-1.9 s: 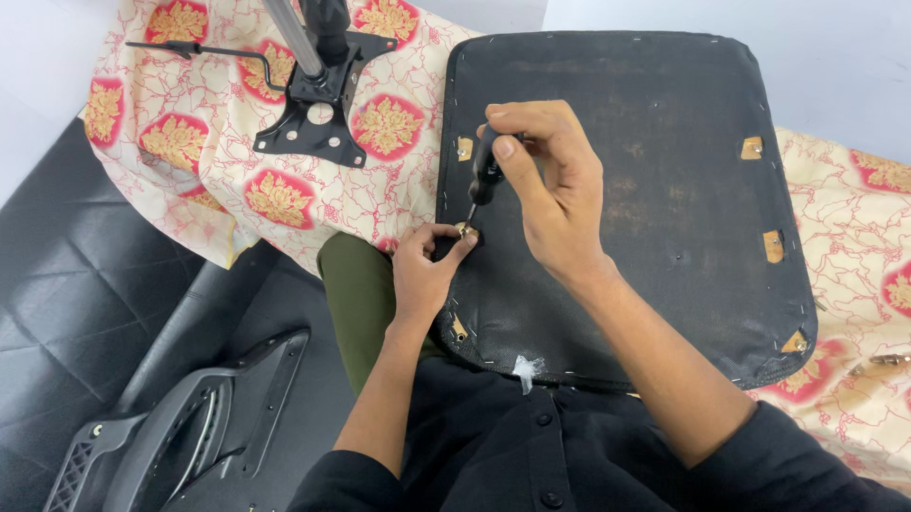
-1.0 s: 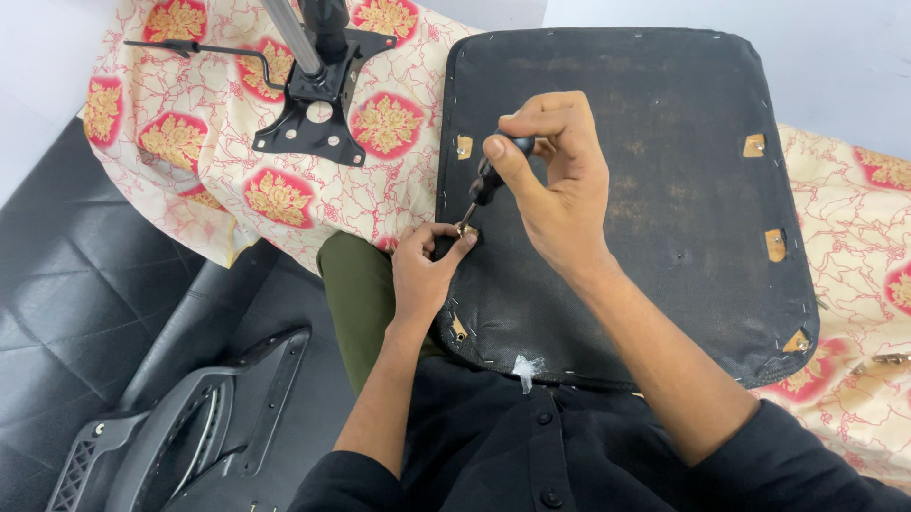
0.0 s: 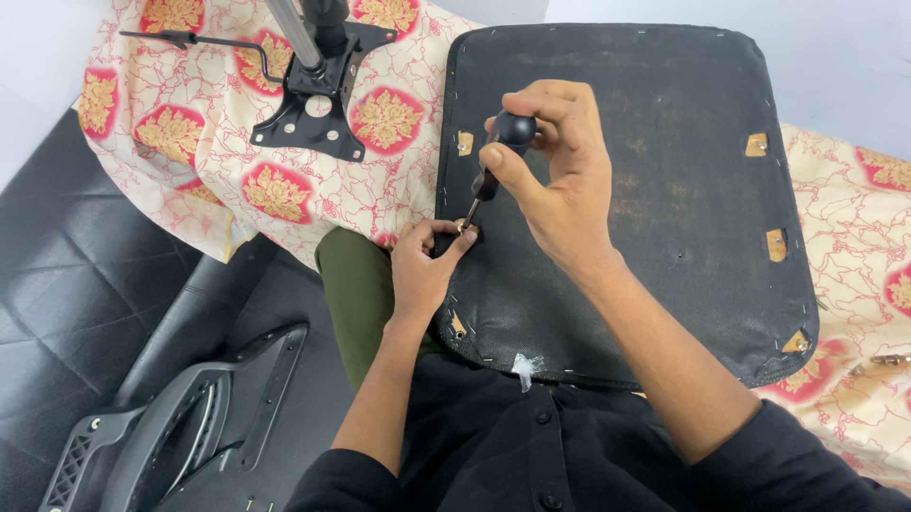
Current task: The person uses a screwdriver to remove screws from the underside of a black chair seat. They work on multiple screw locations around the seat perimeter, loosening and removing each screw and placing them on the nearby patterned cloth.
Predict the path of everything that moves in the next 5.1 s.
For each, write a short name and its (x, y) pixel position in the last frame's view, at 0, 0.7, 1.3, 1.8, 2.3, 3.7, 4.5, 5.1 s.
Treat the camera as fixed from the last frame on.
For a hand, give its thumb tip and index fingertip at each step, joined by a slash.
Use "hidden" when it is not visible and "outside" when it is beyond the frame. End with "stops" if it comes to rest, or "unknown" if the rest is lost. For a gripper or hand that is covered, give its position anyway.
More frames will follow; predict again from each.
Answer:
right hand: (495, 152)/(510, 111) (518, 135)/(501, 123) (518, 144)/(502, 124) (504, 147)/(502, 129) (482, 153)/(478, 117) (478, 154)/(483, 116) (503, 145)/(490, 113) (489, 163)/(498, 121)

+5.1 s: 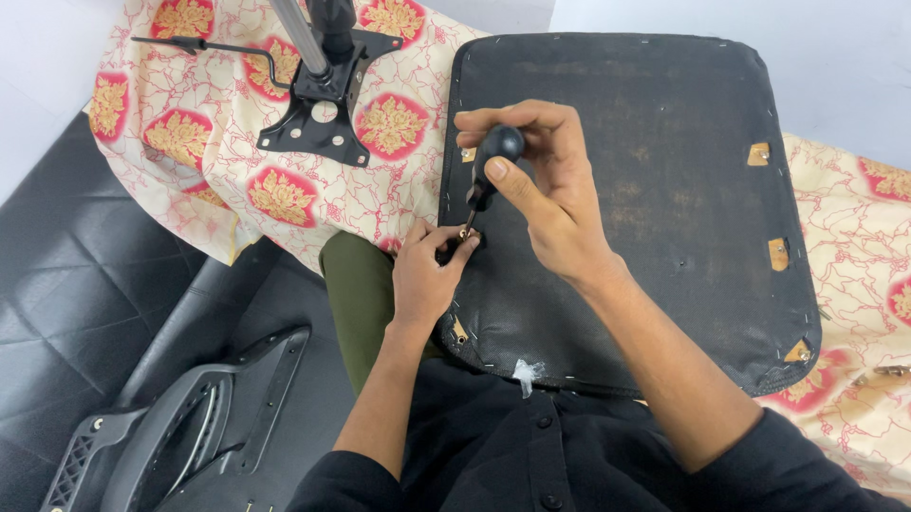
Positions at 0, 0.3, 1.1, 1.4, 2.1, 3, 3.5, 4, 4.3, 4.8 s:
black-handled screwdriver: (488, 174) (478, 185) (492, 165) (564, 166) (727, 270) (888, 329) (837, 282) (824, 283) (839, 295) (802, 327)
black chair seat: (629, 213) (629, 213) (629, 213) (629, 213) (629, 213) (629, 213) (656, 255) (648, 261) (642, 261) (579, 253)
small metal screw: (464, 233) (465, 230) (468, 227) (458, 233) (687, 260) hidden hidden hidden hidden hidden
left hand: (477, 242)/(469, 230) (476, 239)/(465, 231) (479, 238)/(465, 232) (474, 234)/(460, 232) (687, 277)/(681, 267) (811, 339)/(814, 320) (605, 240)/(594, 218) (542, 242)/(486, 207) (525, 215)/(470, 182) (489, 173)/(441, 143)
right hand: (494, 169)/(504, 128) (468, 178)/(487, 141) (519, 146)/(506, 105) (592, 102)/(578, 95) (695, 264)/(706, 255) (859, 317)/(883, 311) (801, 274)/(853, 279) (784, 264)/(809, 307) (791, 269)/(815, 311) (752, 309)/(784, 347)

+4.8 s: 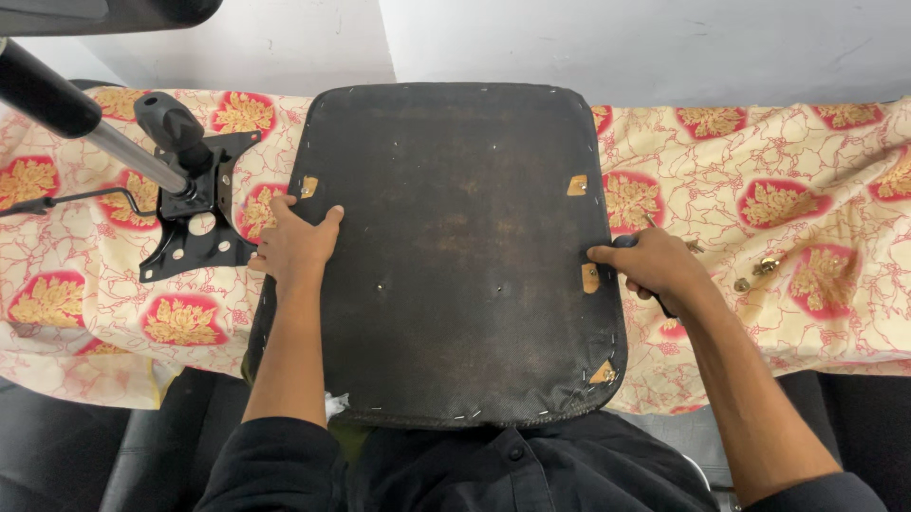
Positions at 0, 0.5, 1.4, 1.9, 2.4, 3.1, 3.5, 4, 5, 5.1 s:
black-handled screwdriver: (635, 259) (612, 275) (646, 161) (599, 149) (587, 137) (593, 159) (601, 161) (594, 149) (598, 157) (599, 156)
black chair seat: (444, 259) (425, 249) (402, 238) (395, 244) stops
small metal screw: (582, 186) (582, 186) (582, 186) (569, 194) (572, 191) (571, 196) (562, 206) stops
left hand: (341, 214)/(287, 201) (329, 194)/(279, 182) (551, 223)/(548, 200) (561, 213)/(559, 201) (560, 208)/(562, 202) (562, 212)/(560, 204) (558, 222)/(560, 206) (555, 221)/(558, 202) (576, 112)/(580, 156) (577, 110)/(582, 147)
right hand: (595, 257)/(629, 280) (574, 277)/(603, 300) (659, 87)/(662, 110) (626, 93)/(614, 101) (593, 97)/(589, 85) (615, 85)/(606, 119) (612, 97)/(618, 118) (626, 80)/(611, 114) (608, 108)/(600, 135) (608, 108)/(600, 138)

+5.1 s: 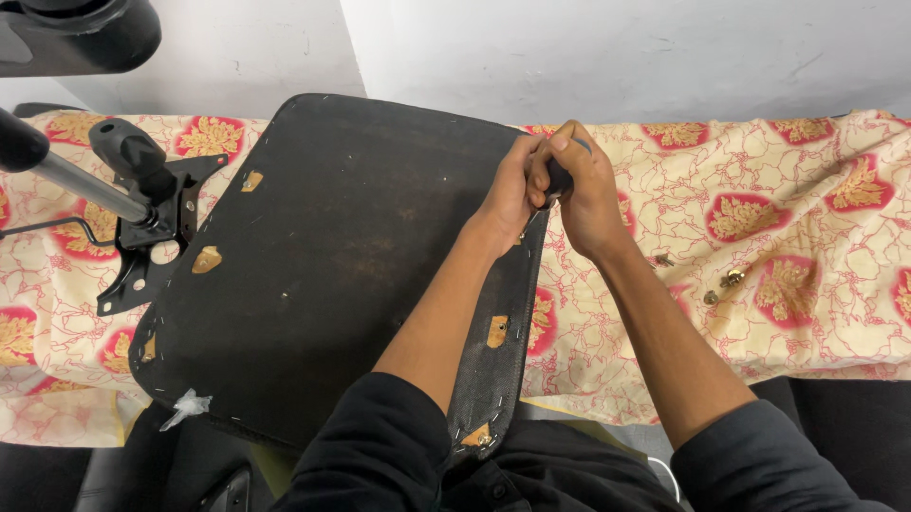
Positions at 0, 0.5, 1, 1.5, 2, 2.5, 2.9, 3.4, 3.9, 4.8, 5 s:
black-handled screwdriver: (557, 179) (542, 180) (537, 178) (534, 182) (535, 180) (529, 180) (532, 181) (548, 170) (554, 168) (542, 167) (548, 175)
left hand: (535, 132)/(542, 169) (530, 126)/(523, 166) (527, 123)/(520, 165) (531, 122)/(524, 161) (526, 125)/(518, 164) (525, 125)/(519, 161) (521, 132)/(519, 163) (524, 243)/(521, 223) stops
right hand: (560, 135)/(555, 162) (545, 134)/(554, 152) (554, 136)/(524, 168) (548, 138)/(526, 164) (553, 131)/(538, 153) (545, 137)/(520, 166) (535, 139)/(548, 149) (583, 117)/(549, 132) (601, 117)/(562, 126) (586, 105)/(543, 133) (574, 113)/(564, 133)

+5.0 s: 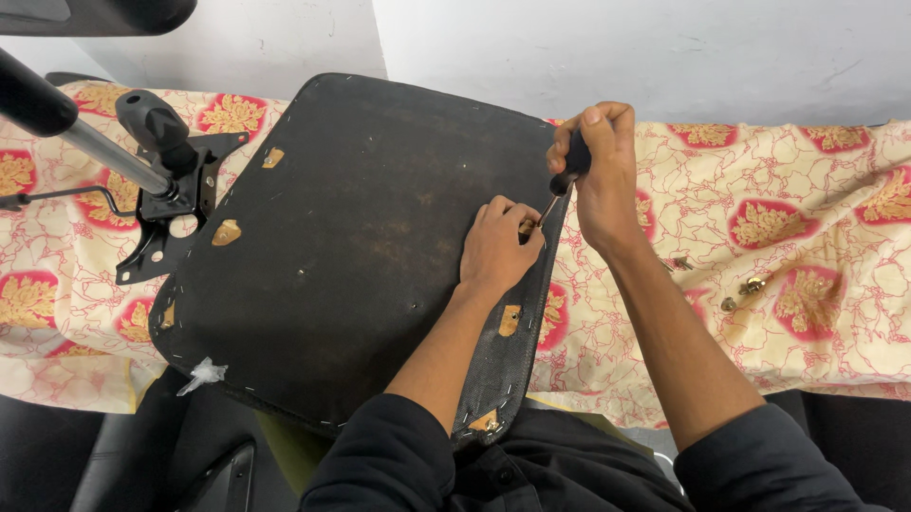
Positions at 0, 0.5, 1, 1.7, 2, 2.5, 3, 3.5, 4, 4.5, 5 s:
right hand: (601, 104)/(589, 125) (600, 107)/(596, 120) (597, 104)/(595, 113) (611, 100)/(565, 109) (606, 105)/(593, 115) (611, 106)/(608, 115) (601, 105)/(596, 111) (602, 103)/(595, 109) (593, 110)/(584, 112) (593, 107)/(597, 102) (611, 108)/(601, 105)

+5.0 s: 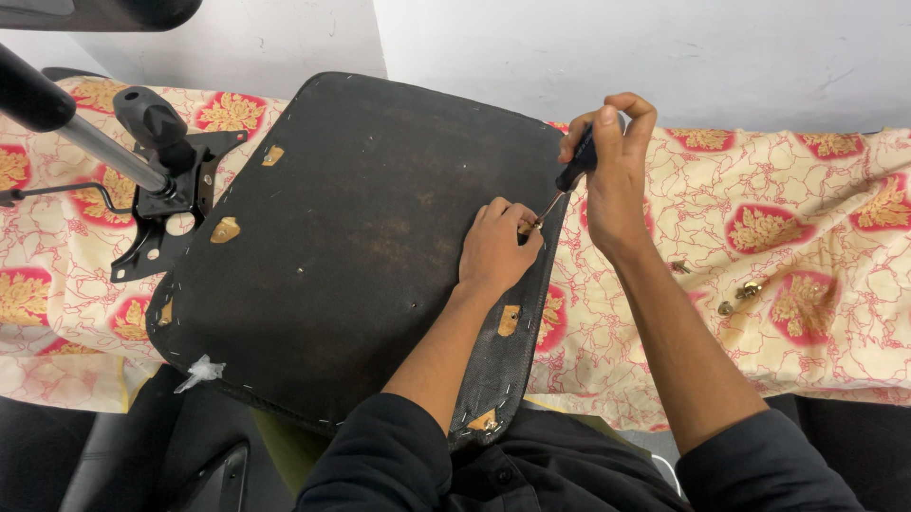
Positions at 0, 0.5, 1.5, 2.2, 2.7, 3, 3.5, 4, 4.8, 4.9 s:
right hand: (613, 109)/(603, 106) (638, 106)/(600, 114) (651, 106)/(590, 126) (645, 102)/(598, 107) (632, 100)/(588, 103) (620, 98)/(599, 107) (609, 105)/(585, 115) (632, 102)/(596, 104) (635, 105)/(605, 107) (620, 104)/(605, 114)

